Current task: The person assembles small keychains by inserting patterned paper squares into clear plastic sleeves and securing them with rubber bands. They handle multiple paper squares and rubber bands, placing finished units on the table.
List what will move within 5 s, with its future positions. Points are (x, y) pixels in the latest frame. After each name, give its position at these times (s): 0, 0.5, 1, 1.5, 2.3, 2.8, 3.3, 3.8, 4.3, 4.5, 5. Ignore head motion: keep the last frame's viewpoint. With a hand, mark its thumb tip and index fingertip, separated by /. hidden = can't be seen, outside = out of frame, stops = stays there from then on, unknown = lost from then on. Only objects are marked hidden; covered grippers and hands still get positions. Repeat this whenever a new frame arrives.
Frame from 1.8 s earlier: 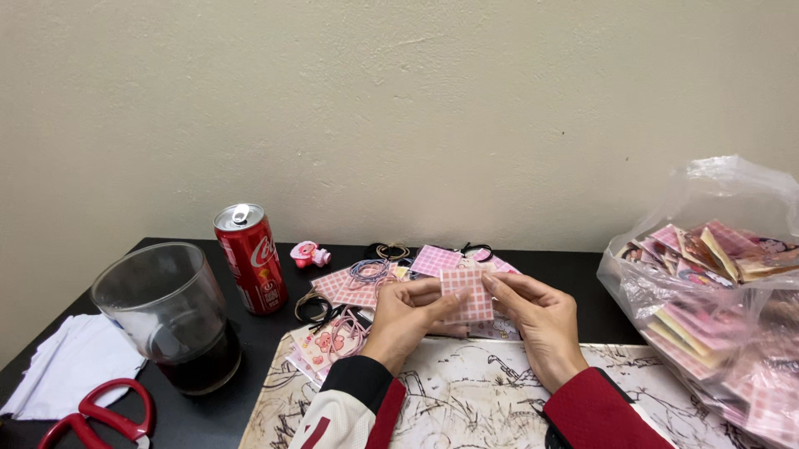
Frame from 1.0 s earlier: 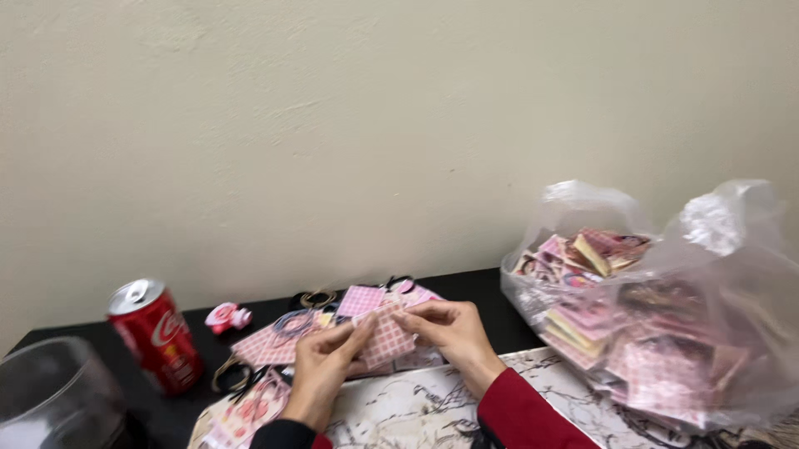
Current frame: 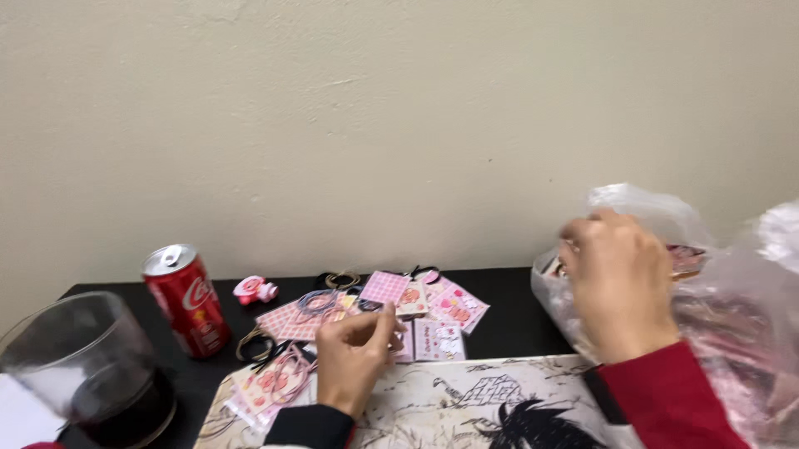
pink checkered card in clear sleeve: (438, 340) (422, 336) (425, 324) (413, 327) (408, 332) (404, 337) (413, 344) (412, 347) (404, 345) (396, 330) (349, 327)
left hand: (392, 311)/(404, 327) (374, 309)/(391, 336) (371, 316)/(384, 342) (418, 329)/(401, 292) (413, 326)/(413, 306) (416, 325)/(415, 313) (422, 335)/(422, 319) (416, 341)/(419, 320) (410, 330)/(406, 313) (411, 334)/(394, 305) (367, 319)/(368, 312)
right hand: (563, 246)/(566, 238) (413, 348)/(432, 326) (420, 337)/(423, 296) (433, 326)/(438, 304) (421, 329)/(420, 306) (418, 335)/(413, 313) (423, 336)/(423, 319) (430, 331)/(431, 319) (440, 320)/(441, 307) (430, 322)/(429, 311) (399, 361)/(388, 340)

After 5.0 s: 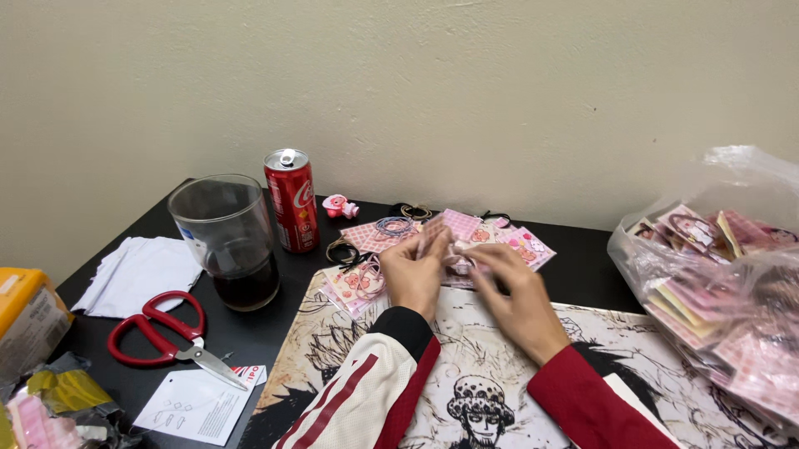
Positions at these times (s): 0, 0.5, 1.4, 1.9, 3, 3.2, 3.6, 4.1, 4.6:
pink checkered card in clear sleeve: (433, 237) (416, 235) (435, 242) (461, 252) (452, 245) (460, 249) (466, 250) stops
pink checkered card in clear sleeve: hidden hidden hidden hidden (483, 264) (480, 274) (494, 279) stops
dark elastic hair ties: (459, 263) (464, 266) (491, 246) (495, 241) (548, 236) (502, 248) (515, 243) (507, 251) (513, 246)
left hand: (448, 235)/(448, 230) (436, 230)/(426, 220) (462, 240)/(459, 250) (486, 258)/(477, 240) (482, 251)/(472, 240) (484, 260)/(473, 241) (495, 264)/(482, 235) (495, 265)/(486, 239) (487, 248)/(489, 247)
right hand: (472, 275)/(464, 256) (458, 286)/(456, 264) (489, 257)/(491, 251) (486, 269)/(486, 253) (531, 238)/(537, 228) (495, 253)/(499, 239) (503, 250)/(515, 234) (498, 252)/(500, 241) (504, 250)/(508, 239)

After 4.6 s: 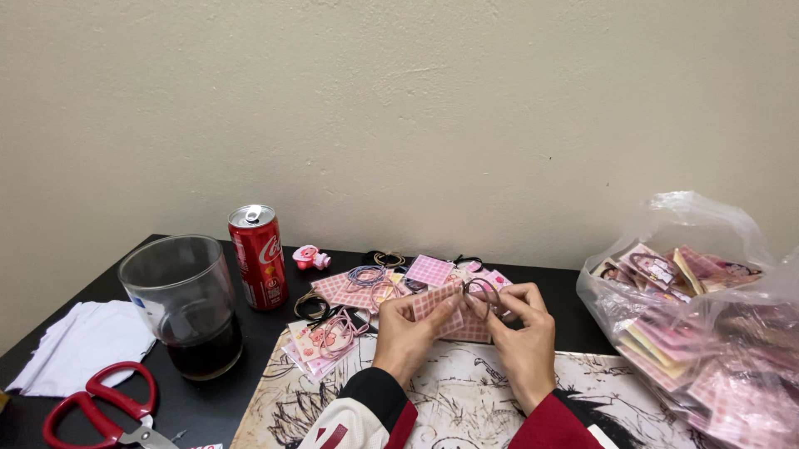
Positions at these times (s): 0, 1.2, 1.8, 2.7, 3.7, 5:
pink checkered card in clear sleeve: (436, 302) (433, 308) (424, 305) (445, 295) (463, 297) (460, 304)
dark elastic hair ties: (481, 297) (470, 303) (460, 301) (472, 296) hidden hidden
left hand: (456, 300)/(458, 298) (466, 306)/(454, 281) (455, 295)/(445, 296) (457, 301)/(448, 290) (455, 307)/(448, 294) (471, 305)/(463, 294)
right hand: (472, 300)/(476, 289) (461, 306)/(466, 296) (481, 296)/(453, 300) (459, 310)/(460, 301) (470, 308)/(457, 305) (490, 289)/(488, 280)

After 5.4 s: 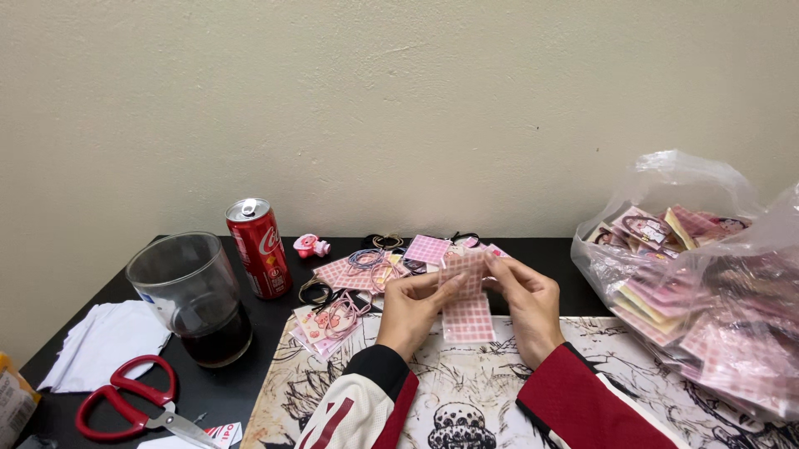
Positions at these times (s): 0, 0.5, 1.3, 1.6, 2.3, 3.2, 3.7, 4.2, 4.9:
pink checkered card in clear sleeve: (463, 273) (462, 279) (459, 278) (450, 286) (476, 305) (644, 209) (631, 220) stops
pink checkered card in clear sleeve: (468, 321) (468, 321) (468, 321) (468, 321) (468, 321) (486, 300) (470, 298) (447, 278) (455, 272)
left hand: (473, 277)/(466, 264) (467, 286)/(469, 273) (453, 274)/(455, 265) (448, 270)/(444, 262) (464, 285)/(465, 276) (489, 322)/(477, 296) (481, 317)/(476, 297) (460, 290)/(432, 241) (462, 281)/(462, 261)
right hand: (487, 255)/(477, 259) (487, 269)/(486, 257) (484, 268)/(481, 257) (472, 272)/(468, 268) (482, 273)/(483, 275) (663, 216)/(670, 193) (470, 290)/(462, 280) (474, 276)/(480, 236) (466, 285)/(466, 270)

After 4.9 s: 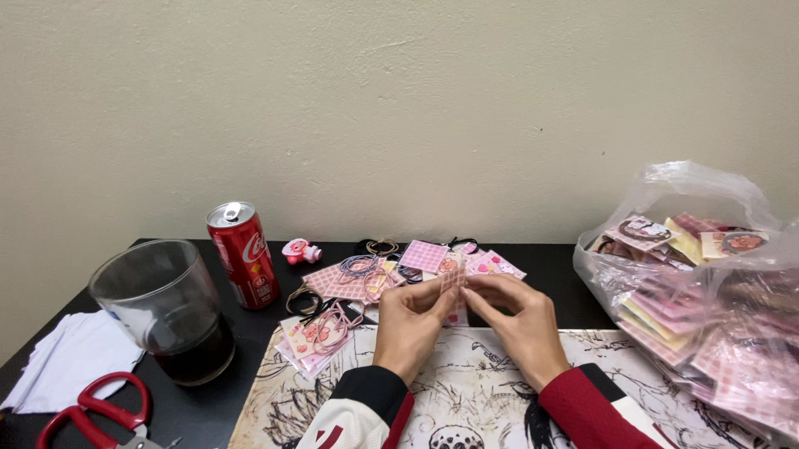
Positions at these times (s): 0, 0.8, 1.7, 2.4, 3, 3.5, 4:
pink checkered card in clear sleeve: (453, 289) (481, 289) (369, 243) (337, 249) (425, 283) (427, 282) (422, 279)
pink elastic hair ties: hidden hidden hidden (415, 272) (465, 287) (466, 288) (457, 289)
left hand: (460, 293)/(460, 271) (463, 310)/(484, 279) (407, 243)/(403, 233) (366, 238)/(371, 254) (463, 291)/(450, 280) (460, 296)/(446, 274) (457, 290)/(445, 277)
right hand: (464, 298)/(464, 281) (490, 284)/(491, 270) (387, 280)/(397, 277) (416, 266)/(405, 258) (455, 280)/(459, 273) (455, 282)/(458, 276) (478, 270)/(453, 278)

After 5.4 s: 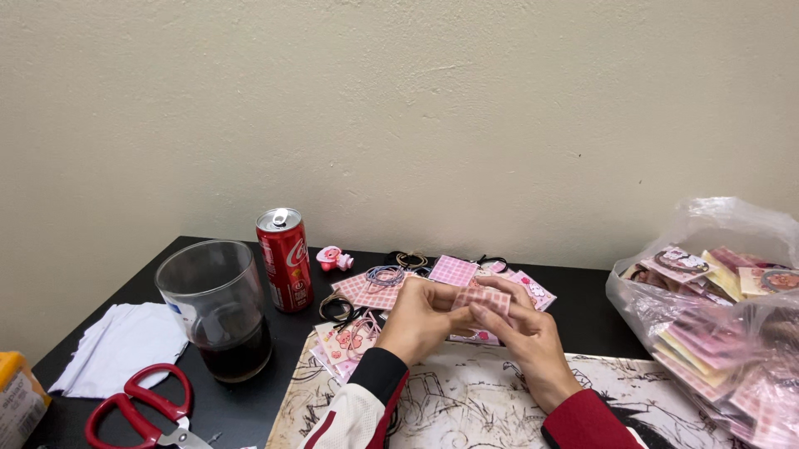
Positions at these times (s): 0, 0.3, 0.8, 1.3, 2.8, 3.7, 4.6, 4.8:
pink checkered card in clear sleeve: (481, 303) (471, 289) (466, 284) (482, 323) (482, 316) (484, 313) (479, 310) (475, 314)
left hand: (486, 315)/(487, 303) (478, 296)/(476, 280) (466, 293)/(465, 279) (483, 304)/(483, 292) (479, 313)/(481, 289) (483, 319)/(477, 302) (470, 298)/(471, 291) (463, 297)/(460, 294)
right hand: (477, 312)/(467, 299) (484, 308)/(475, 294) (497, 297)/(501, 272) (504, 299)/(500, 287) (508, 293)/(499, 291) (510, 298)/(507, 291) (500, 302)/(499, 294) (495, 305)/(490, 301)

